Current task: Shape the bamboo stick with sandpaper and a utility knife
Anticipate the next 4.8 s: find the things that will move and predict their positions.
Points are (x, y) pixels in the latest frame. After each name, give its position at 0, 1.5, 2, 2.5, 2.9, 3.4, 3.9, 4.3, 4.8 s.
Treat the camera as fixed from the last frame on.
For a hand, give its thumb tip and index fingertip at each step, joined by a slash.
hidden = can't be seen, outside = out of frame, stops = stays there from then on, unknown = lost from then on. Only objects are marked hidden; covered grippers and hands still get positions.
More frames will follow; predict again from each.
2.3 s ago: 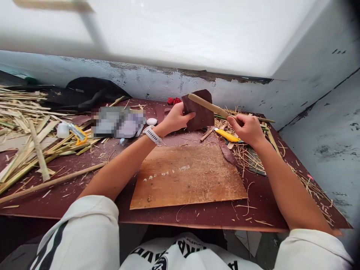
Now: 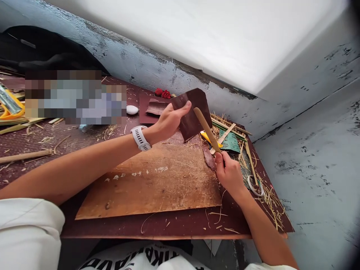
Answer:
flat bamboo stick with rounded tip: (210, 134) (204, 151) (198, 159) (197, 158) (195, 162) (189, 163) (192, 173) (188, 168) (191, 173)
dark red sandpaper sheet with green backing: (192, 114) (178, 153) (178, 161) (177, 160) (177, 160) (178, 161) (176, 176) stops
left hand: (198, 102)/(195, 103) (179, 152)/(179, 134) (180, 175)/(177, 153) (171, 172)/(186, 156) (178, 170)/(184, 156) (178, 172)/(183, 151) (186, 179)/(177, 161) (184, 184)/(172, 163) (185, 187)/(172, 165)
right hand: (217, 155)/(217, 163) (211, 158)/(207, 151) (207, 164)/(201, 155) (206, 166)/(200, 158) (206, 166)/(194, 158) (201, 172)/(192, 159) (201, 182)/(192, 168) (203, 179)/(191, 165) (204, 183)/(192, 169)

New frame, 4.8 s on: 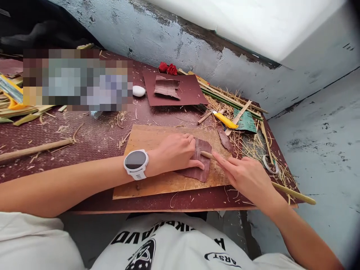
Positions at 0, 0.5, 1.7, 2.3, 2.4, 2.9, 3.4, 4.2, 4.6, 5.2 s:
flat bamboo stick with rounded tip: (209, 155) (205, 153) (200, 154) (197, 151) (203, 156) (196, 153) (204, 158) (208, 144) (210, 143) (209, 135)
left hand: (205, 168)/(189, 148) (205, 168)/(192, 142) (204, 169)/(195, 134) (203, 169)/(195, 134) (203, 170)/(195, 134) (203, 169)/(196, 134) (202, 169)/(196, 132) (197, 142)/(205, 140) (196, 136)/(201, 134) (196, 131)/(198, 124)
right hand: (223, 164)/(210, 151) (219, 163)/(207, 150) (220, 168)/(206, 154) (219, 166)/(204, 151) (218, 165)/(204, 152) (215, 163)/(202, 152) (216, 164)/(202, 151) (216, 150)/(207, 139) (219, 151)/(210, 138) (219, 148)/(214, 131)

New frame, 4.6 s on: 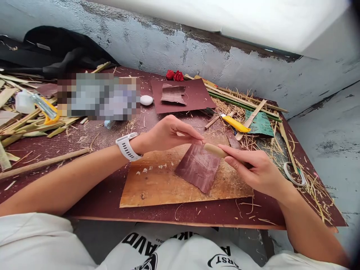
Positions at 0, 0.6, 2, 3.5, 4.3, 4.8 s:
flat bamboo stick with rounded tip: (217, 151) (216, 143) (219, 134) (213, 149) (214, 145) (216, 143)
dark red sandpaper sheet with green backing: (199, 167) (199, 167) (206, 131) (211, 120) (200, 112) (192, 105)
left hand: (201, 144)/(206, 142) (200, 140)/(203, 131) (188, 115)/(190, 108) (216, 167)/(216, 152) (207, 142)/(210, 137) (204, 130)/(206, 128)
right hand: (228, 160)/(217, 146) (227, 157)/(222, 138) (228, 153)/(225, 143) (225, 165)/(219, 168) (225, 160)/(216, 148) (221, 155)/(216, 140)

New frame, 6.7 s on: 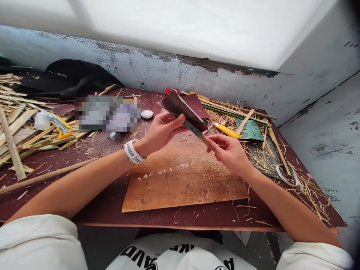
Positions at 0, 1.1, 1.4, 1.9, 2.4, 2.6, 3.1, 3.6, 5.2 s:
flat bamboo stick with rounded tip: (204, 139) (213, 134) (210, 131) (205, 127) (210, 128) (204, 123) (214, 136) (201, 121) (211, 109)
dark red sandpaper sheet with green backing: (184, 113) (197, 100) (193, 103) (188, 91) (191, 90) (173, 71) (205, 104) (166, 60) (213, 72)
left hand: (186, 117)/(187, 120) (204, 96)/(205, 107) (192, 89)/(196, 113) (183, 71)/(195, 100) (184, 63)/(191, 96) (179, 61)/(185, 90) (206, 83)/(208, 114) (173, 51)/(184, 87) (188, 44)/(209, 67)
right hand: (204, 143)/(203, 142) (214, 137)/(213, 137) (211, 135)/(210, 137) (208, 136)/(207, 149) (212, 134)/(214, 149) (212, 136)/(217, 152) (214, 135)/(217, 149) (209, 137)/(211, 151) (223, 135)/(226, 154)

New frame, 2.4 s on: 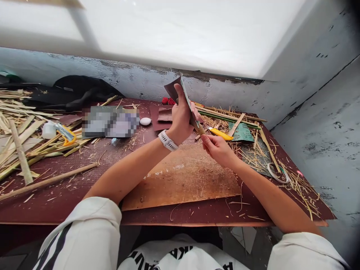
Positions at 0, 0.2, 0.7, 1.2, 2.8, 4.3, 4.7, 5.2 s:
flat bamboo stick with rounded tip: (200, 130) (195, 126) (203, 137) (193, 125) (199, 114) (190, 127) (188, 116) (188, 126)
dark red sandpaper sheet with green backing: (182, 99) (166, 85) (193, 110) (159, 77) (197, 84) (173, 100) (179, 88) (176, 94)
left hand: (175, 78)/(182, 104) (170, 77)/(176, 100) (194, 93)/(197, 119) (165, 70)/(175, 97) (176, 65)/(194, 81) (158, 65)/(177, 94) (148, 59)/(184, 78) (155, 64)/(177, 91)
right hand: (202, 136)/(206, 150) (202, 137)/(208, 152) (203, 136)/(207, 149) (200, 139)/(204, 152) (210, 135)/(215, 153) (194, 131)/(201, 147) (196, 129)/(200, 145) (190, 132)/(196, 148)

